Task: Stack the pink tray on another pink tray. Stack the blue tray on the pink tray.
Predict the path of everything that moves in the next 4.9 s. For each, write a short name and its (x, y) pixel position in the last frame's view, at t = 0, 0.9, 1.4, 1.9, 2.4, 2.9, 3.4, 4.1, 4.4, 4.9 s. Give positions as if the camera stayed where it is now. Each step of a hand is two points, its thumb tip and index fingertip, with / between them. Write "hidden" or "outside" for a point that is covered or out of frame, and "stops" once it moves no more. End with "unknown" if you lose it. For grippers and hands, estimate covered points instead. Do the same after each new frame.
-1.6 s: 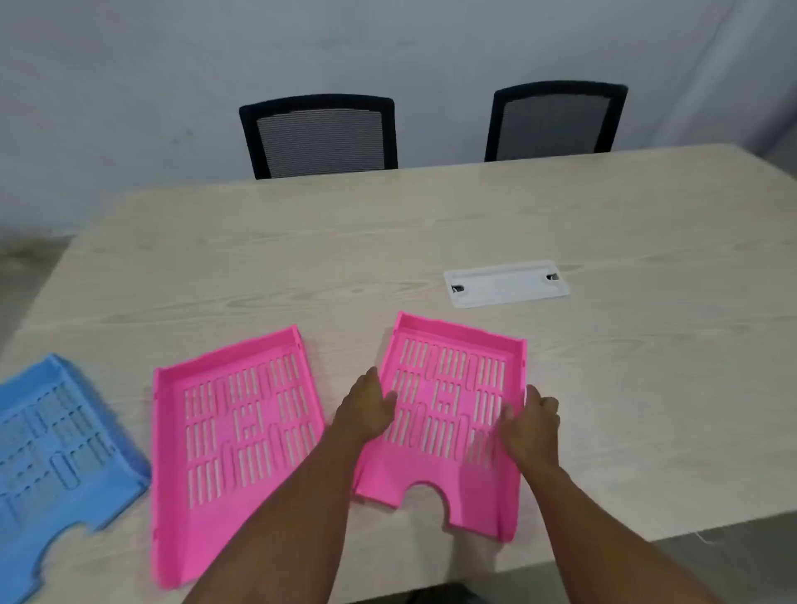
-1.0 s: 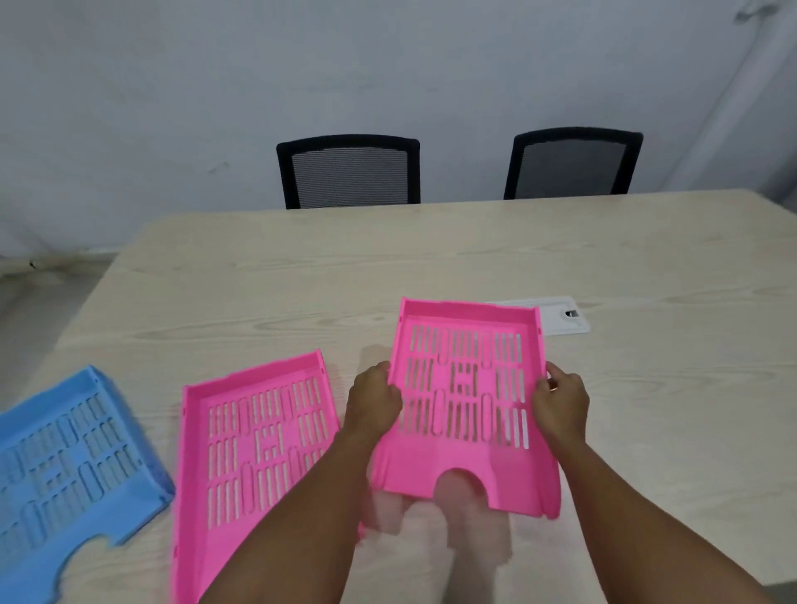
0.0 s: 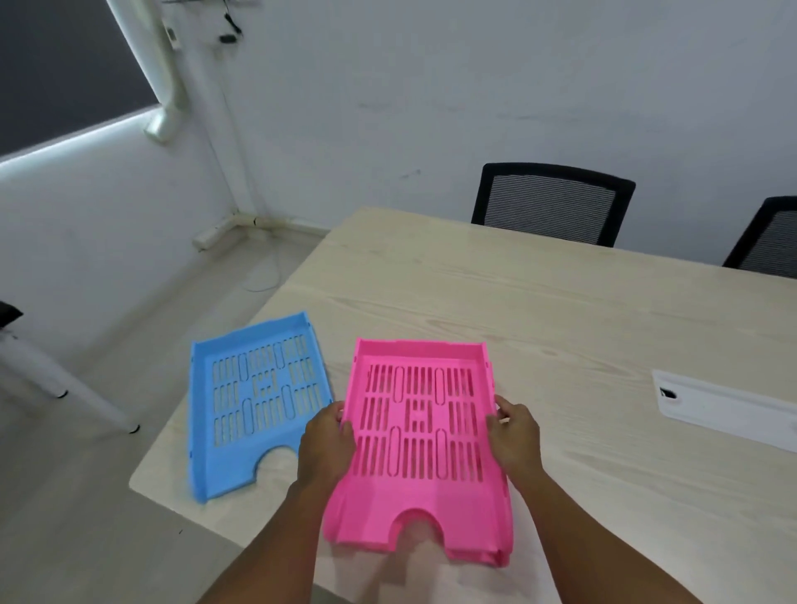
pink plastic tray: (418, 430) (425, 434) (435, 429) (434, 433) (442, 428) stops
blue plastic tray: (263, 397) (263, 397) (263, 397) (263, 397) (263, 397) (272, 393) (280, 407) (298, 369) (386, 378) (441, 421)
left hand: (344, 421)/(353, 412) (359, 418)/(362, 413) (366, 420)/(373, 430) (370, 419)/(373, 434) (309, 405)/(312, 408) (211, 425)/(190, 415) (182, 431)/(187, 434) (190, 395)/(197, 393) (291, 396)/(296, 387) (358, 431)/(359, 427)
right hand: (495, 416)/(495, 396) (500, 422)/(501, 400) (510, 435)/(499, 441) (507, 432)/(495, 437) (441, 385)/(445, 375) (308, 394)/(319, 381) (323, 391)/(321, 393) (357, 357)/(357, 350) (460, 381)/(456, 380) (529, 430)/(522, 429)

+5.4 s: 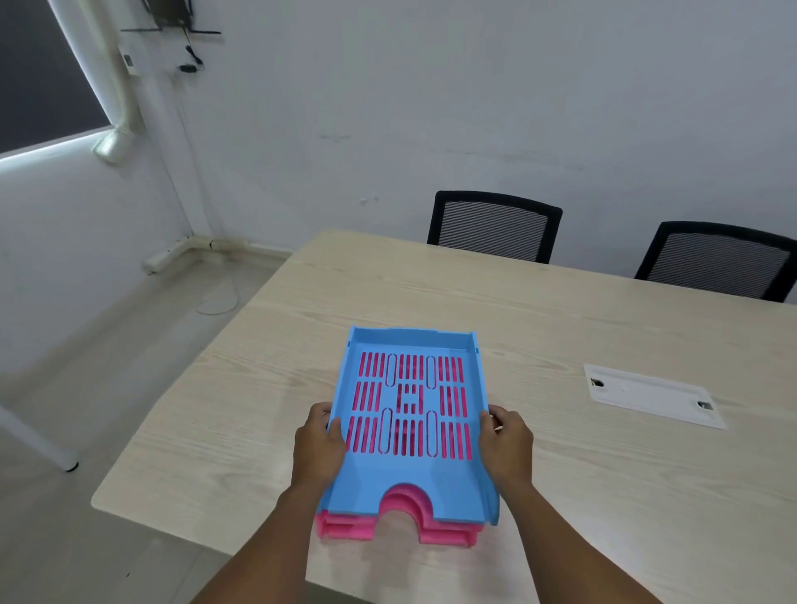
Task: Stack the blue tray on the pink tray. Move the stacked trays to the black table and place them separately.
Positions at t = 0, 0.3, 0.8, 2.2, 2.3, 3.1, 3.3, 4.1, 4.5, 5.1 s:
pink plastic tray: (405, 442) (405, 442) (405, 442) (405, 442) (405, 442) (393, 398) (390, 399) (374, 431) (203, 488) outside
pink plastic tray: (403, 460) (403, 460) (403, 460) (403, 460) (403, 460) (393, 418) (390, 418) (375, 450) (212, 507) outside
blue plastic tray: (408, 412) (402, 412) (403, 413) (407, 406) (402, 402) (400, 402) (401, 403) (375, 409) (228, 441) outside
left hand: (343, 416)/(340, 411) (336, 410)/(334, 405) (337, 412)/(337, 408) (345, 405)/(347, 410) (340, 401)/(342, 407) (332, 391)/(360, 414) (344, 399)/(359, 411) (308, 412)/(326, 420) (128, 485)/(168, 480) outside
right hand: (487, 411)/(480, 412) (480, 414)/(475, 416) (478, 409)/(472, 410) (482, 406)/(469, 417) (477, 404)/(464, 417) (472, 397)/(447, 416) (469, 400)/(444, 416) (441, 398)/(421, 408) (305, 397)/(288, 416) outside

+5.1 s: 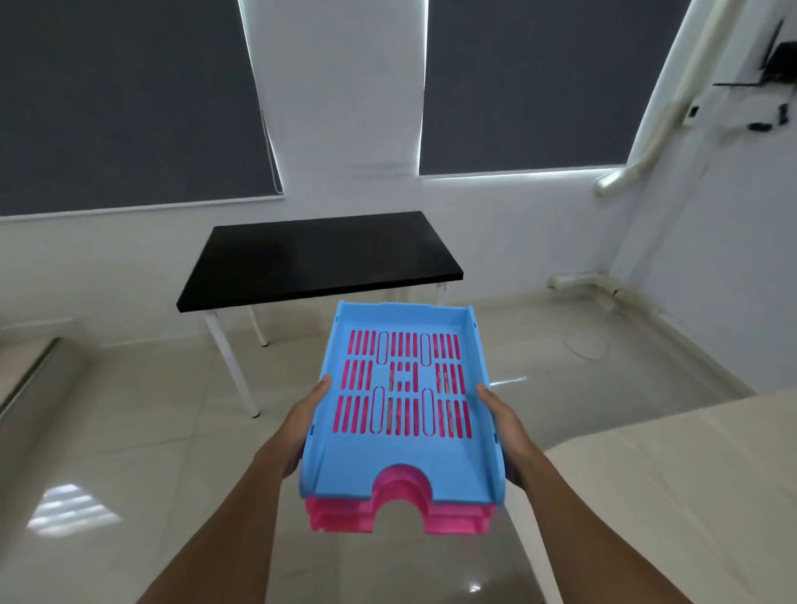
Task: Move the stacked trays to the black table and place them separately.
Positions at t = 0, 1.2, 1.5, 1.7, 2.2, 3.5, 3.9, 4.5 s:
pink plastic tray: (402, 417) (319, 248) (315, 241) (311, 239) (278, 239) (322, 235) stops
pink plastic tray: (401, 437) (319, 258) (316, 250) (312, 247) (279, 246) (323, 241) stops
blue plastic tray: (402, 390) (319, 242) (315, 236) (310, 234) (277, 234) (321, 226) (327, 227) (309, 209)
left hand: (332, 379)/(353, 396) (277, 226)/(287, 239) (279, 217)/(288, 232) (278, 214)/(284, 231) (243, 214)/(250, 229) (293, 214)/(294, 217) (298, 214)/(298, 214) (277, 200)/(277, 200)
right hand: (475, 389)/(452, 400) (348, 220)/(342, 231) (342, 218)/(338, 225) (338, 215)/(333, 218) (301, 212)/(301, 221) (342, 208)/(342, 215) (350, 212)/(350, 214) (334, 191)/(333, 192)

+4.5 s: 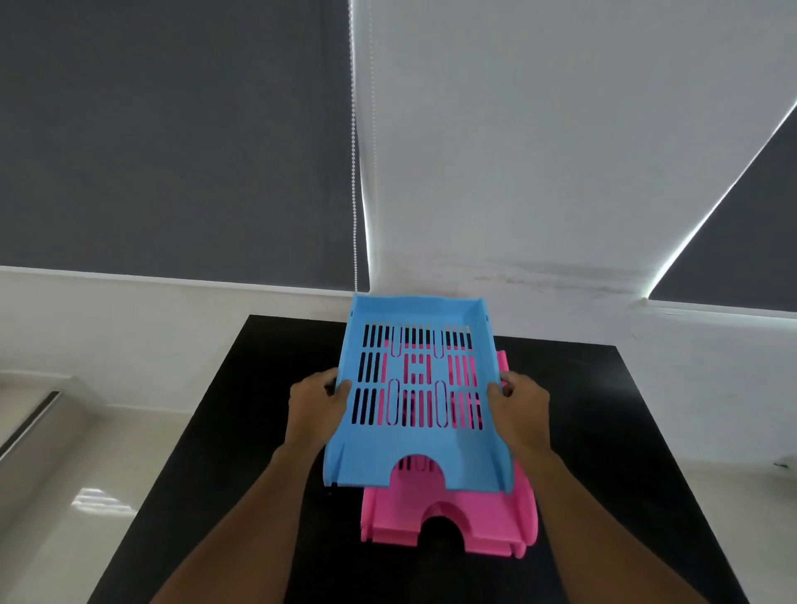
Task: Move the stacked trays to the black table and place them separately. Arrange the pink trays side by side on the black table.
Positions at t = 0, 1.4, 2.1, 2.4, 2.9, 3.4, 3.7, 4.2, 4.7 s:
pink plastic tray: (443, 448) (443, 448) (443, 448) (438, 430) (462, 406) (585, 440) (610, 456) (595, 458) (590, 457)
blue plastic tray: (417, 382) (288, 437) stops
left hand: (351, 385)/(351, 380) (207, 447)/(211, 445) (363, 418)/(349, 397) (381, 446)/(374, 425) (395, 417)/(399, 397) (530, 439)/(521, 414) (556, 473)/(538, 439) (540, 474)/(535, 454) (384, 457)/(348, 436)
right hand: (489, 385)/(486, 391) (335, 457)/(341, 440) (460, 434)/(466, 418) (505, 454)/(508, 449) (543, 436)/(537, 433) (689, 481)/(671, 482) (721, 491)/(704, 482) (683, 497)/(671, 493) (529, 452)/(545, 445)

